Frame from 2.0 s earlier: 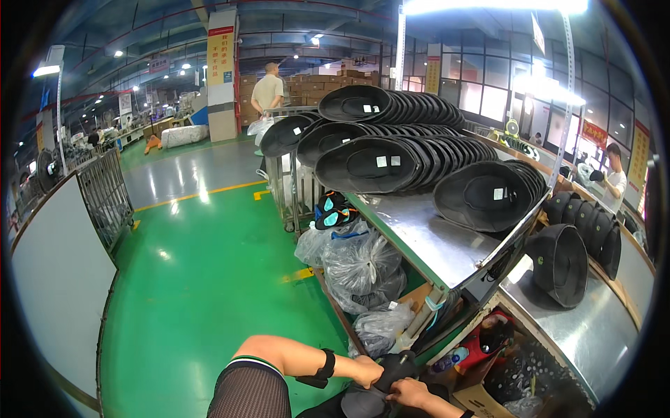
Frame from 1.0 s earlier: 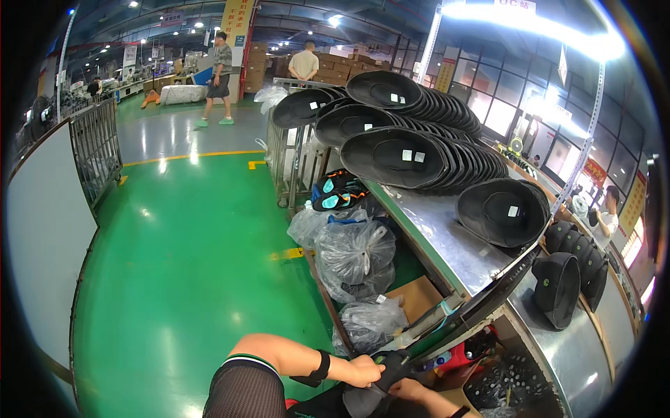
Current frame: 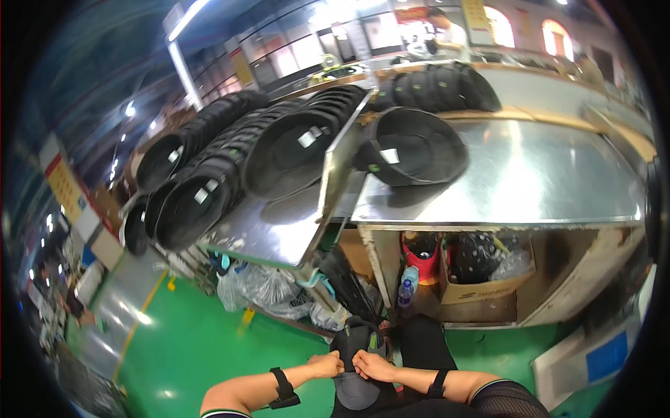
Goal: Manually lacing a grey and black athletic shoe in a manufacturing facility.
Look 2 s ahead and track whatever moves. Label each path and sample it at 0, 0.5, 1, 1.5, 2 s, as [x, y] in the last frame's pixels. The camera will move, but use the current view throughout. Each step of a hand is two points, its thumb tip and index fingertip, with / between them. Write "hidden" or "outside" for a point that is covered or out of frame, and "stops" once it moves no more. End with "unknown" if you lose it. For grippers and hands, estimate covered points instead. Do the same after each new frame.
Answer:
grey and black athletic shoe: [355, 362] hidden hidden hidden [354, 322]
left hand: [341, 371]/[340, 370] [317, 357]/[323, 360] [327, 360]/[325, 356] [321, 349]/[319, 348] [329, 345]/[327, 343]
right hand: [354, 359]/[354, 365] [317, 362]/[327, 370] [341, 357]/[347, 366] [337, 336]/[342, 346] [335, 344]/[340, 354]

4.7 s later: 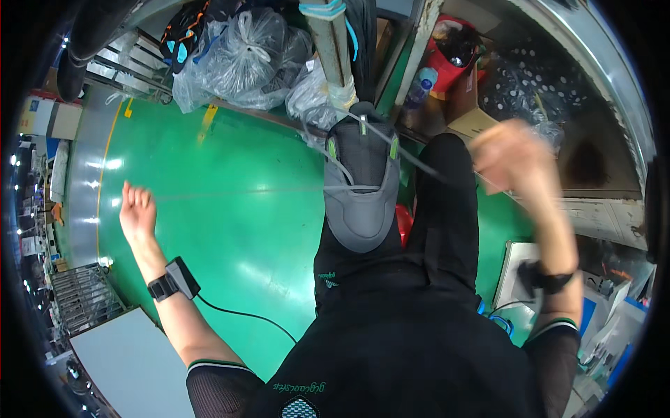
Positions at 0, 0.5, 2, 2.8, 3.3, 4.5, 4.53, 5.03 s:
grey shoelace: [361, 188] [359, 193] [361, 196] [368, 187] [369, 189] [449, 170] [449, 172] [421, 175]
left hand: [132, 180]/[134, 177] [193, 181]/[198, 180] [129, 233]/[125, 229] [340, 186]/[335, 185] [343, 185]/[336, 188] [346, 161]/[341, 156] [344, 159]/[340, 154] [349, 144]/[352, 124]
right hand: [511, 144]/[496, 139] [395, 208]/[397, 203] [383, 195]/[394, 186] [398, 181]/[400, 182] [401, 186]/[406, 181] [363, 158]/[364, 152] [357, 157]/[358, 155] [361, 147]/[359, 163]

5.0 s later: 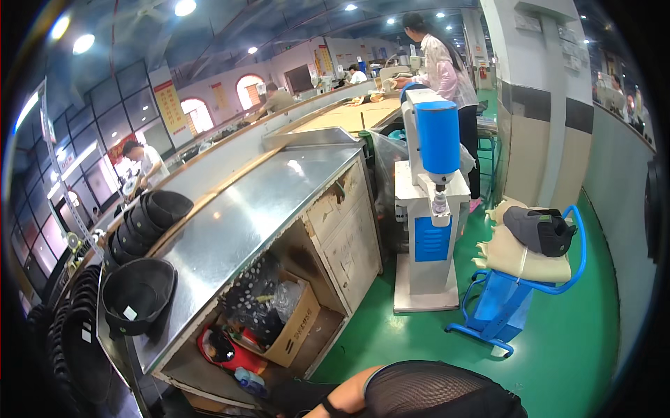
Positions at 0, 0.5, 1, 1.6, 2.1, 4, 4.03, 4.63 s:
right hand: outside [314, 294]/[311, 299] outside outside outside outside outside outside

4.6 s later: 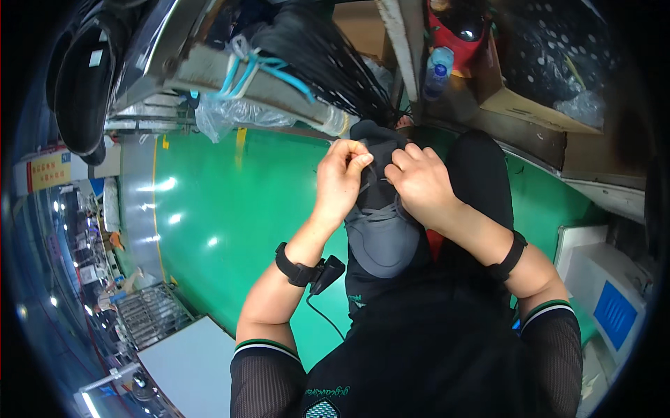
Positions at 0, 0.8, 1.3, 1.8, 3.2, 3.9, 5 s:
grey shoelace: [379, 211] [388, 214] [372, 199] [388, 202] [394, 193] [384, 198] [378, 199]
left hand: [362, 154]/[360, 154] [375, 185]/[365, 183] [201, 214]/[203, 227] [369, 206]/[370, 200] [311, 195]/[317, 178] [349, 191]/[349, 185] [336, 194]/[341, 177]
right hand: [395, 180]/[396, 180] [390, 176]/[384, 171] [597, 114]/[594, 105] [404, 201]/[418, 207] [601, 168]/[598, 155] [420, 181]/[422, 180] [416, 180]/[415, 169]

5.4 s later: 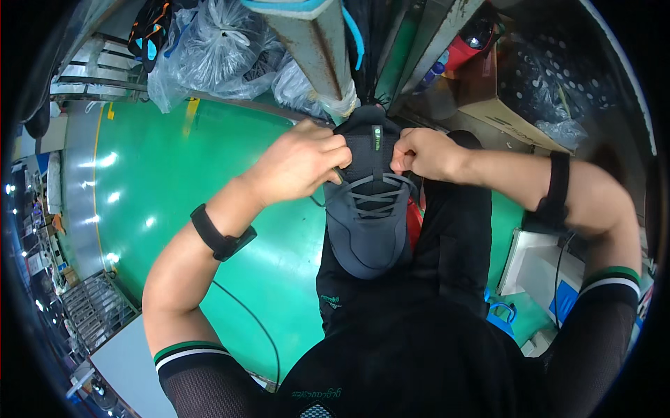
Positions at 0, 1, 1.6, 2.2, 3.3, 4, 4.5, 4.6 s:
grey and black athletic shoe: [368, 194] [364, 192] [375, 207] [372, 196] [370, 195] [368, 198] [372, 210] [370, 204]
grey shoelace: [374, 196] [352, 189] [390, 194] [373, 187] [380, 194] [370, 199] [373, 198] [372, 192]
left hand: [333, 182]/[340, 167] [330, 161]/[338, 148] [372, 200]/[369, 169] [330, 157]/[329, 162] [345, 172]/[340, 171] [330, 178]/[346, 162] [341, 171]/[349, 163] [339, 172]/[349, 163]
right hand: [398, 166]/[398, 169] [348, 139]/[347, 146] [450, 161]/[435, 143] [417, 168]/[420, 168] [399, 163]/[407, 161] [369, 172]/[377, 169] [365, 163]/[367, 158] [383, 153]/[384, 149]

